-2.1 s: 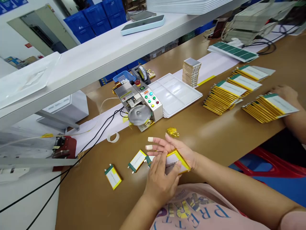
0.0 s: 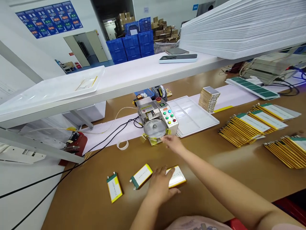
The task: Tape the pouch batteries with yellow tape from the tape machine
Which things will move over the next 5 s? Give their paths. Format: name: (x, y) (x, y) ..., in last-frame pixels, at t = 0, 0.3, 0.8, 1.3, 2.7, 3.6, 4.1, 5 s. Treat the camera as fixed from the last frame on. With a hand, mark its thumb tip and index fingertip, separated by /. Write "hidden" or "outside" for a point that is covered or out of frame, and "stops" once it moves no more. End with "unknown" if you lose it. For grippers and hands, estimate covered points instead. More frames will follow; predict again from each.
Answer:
white pouch battery with yellow edges: (174, 177) (174, 177) (174, 178) (175, 178) (180, 177) (164, 176) (163, 176) (145, 173)
strip of yellow tape: (155, 141) (154, 141) (183, 160) (182, 175) (187, 174) (171, 169) (168, 168) (150, 168)
left hand: (179, 192)/(174, 169) (177, 190)/(176, 172) (186, 190)/(177, 166) (172, 171)/(175, 165) (182, 187)/(185, 172) (166, 184)/(165, 169) (166, 184)/(165, 170) (147, 180)/(145, 167)
right hand: (163, 136)/(164, 138) (153, 142)/(154, 144) (182, 159)/(184, 161) (181, 166)/(184, 168) (181, 154)/(179, 147) (172, 165)/(167, 163) (170, 179)/(165, 160) (189, 176)/(188, 161)

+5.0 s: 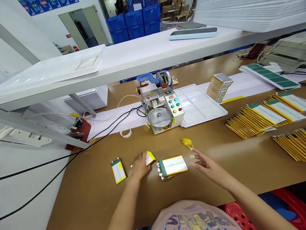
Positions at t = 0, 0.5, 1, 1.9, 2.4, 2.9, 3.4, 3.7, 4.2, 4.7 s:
left hand: (148, 165)/(147, 154) (150, 169)/(146, 151) (132, 146)/(132, 144) (135, 159)/(138, 147) (135, 160)/(139, 146) (134, 160)/(139, 145) (134, 159)/(139, 145) (135, 159)/(139, 145) (137, 154)/(139, 145) (145, 118)/(145, 117)

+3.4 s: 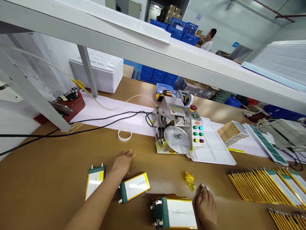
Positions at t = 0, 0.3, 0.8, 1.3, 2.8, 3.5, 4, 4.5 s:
loose end of yellow tape roll: hidden hidden hidden (158, 127) (168, 121) (168, 121) (169, 124) (169, 124)
left hand: (123, 172)/(135, 155) (124, 172)/(134, 154) (130, 168)/(136, 156) (159, 128)/(159, 127) (169, 122)/(167, 122) (170, 123)/(168, 123) (171, 125)/(169, 125) (172, 124)/(164, 124)

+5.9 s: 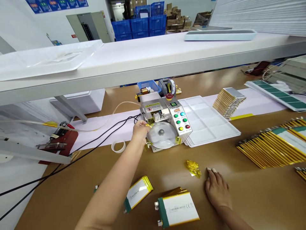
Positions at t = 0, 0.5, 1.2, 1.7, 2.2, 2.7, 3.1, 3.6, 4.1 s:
loose end of yellow tape roll: (150, 124) (152, 122) (152, 122) (151, 122) (156, 123) (158, 119) (159, 121) (161, 123) (163, 125)
left hand: (149, 129)/(146, 124) (150, 129)/(150, 124) (150, 126)/(152, 125) (148, 128)/(151, 128) (154, 130)/(157, 133) (157, 127)/(161, 128) (162, 127)/(165, 127) (166, 128)/(167, 130) (130, 151)/(129, 148)

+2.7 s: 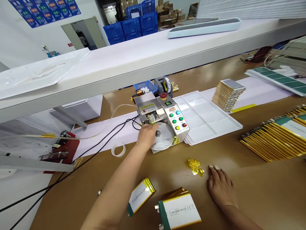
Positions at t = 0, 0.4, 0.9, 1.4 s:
loose end of yellow tape roll: (153, 121) (154, 123) (155, 125) (157, 127)
left hand: (153, 130)/(157, 130) (158, 129)/(161, 128) (162, 130)/(163, 131) (125, 158)/(125, 155)

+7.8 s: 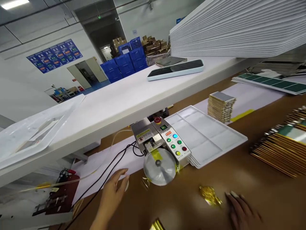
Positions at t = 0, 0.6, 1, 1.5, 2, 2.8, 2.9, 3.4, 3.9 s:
strip of yellow tape: (178, 169) (178, 169) (178, 169) (178, 169) (178, 169) (200, 185) (211, 219) outside outside
left hand: (127, 178)/(128, 171) outside outside outside outside outside outside outside outside
right hand: (233, 209)/(229, 195) (198, 164)/(187, 148) (200, 164)/(187, 151) (198, 165)/(184, 152) (199, 166)/(186, 153) (205, 196)/(207, 191) (224, 229)/(223, 221) outside outside

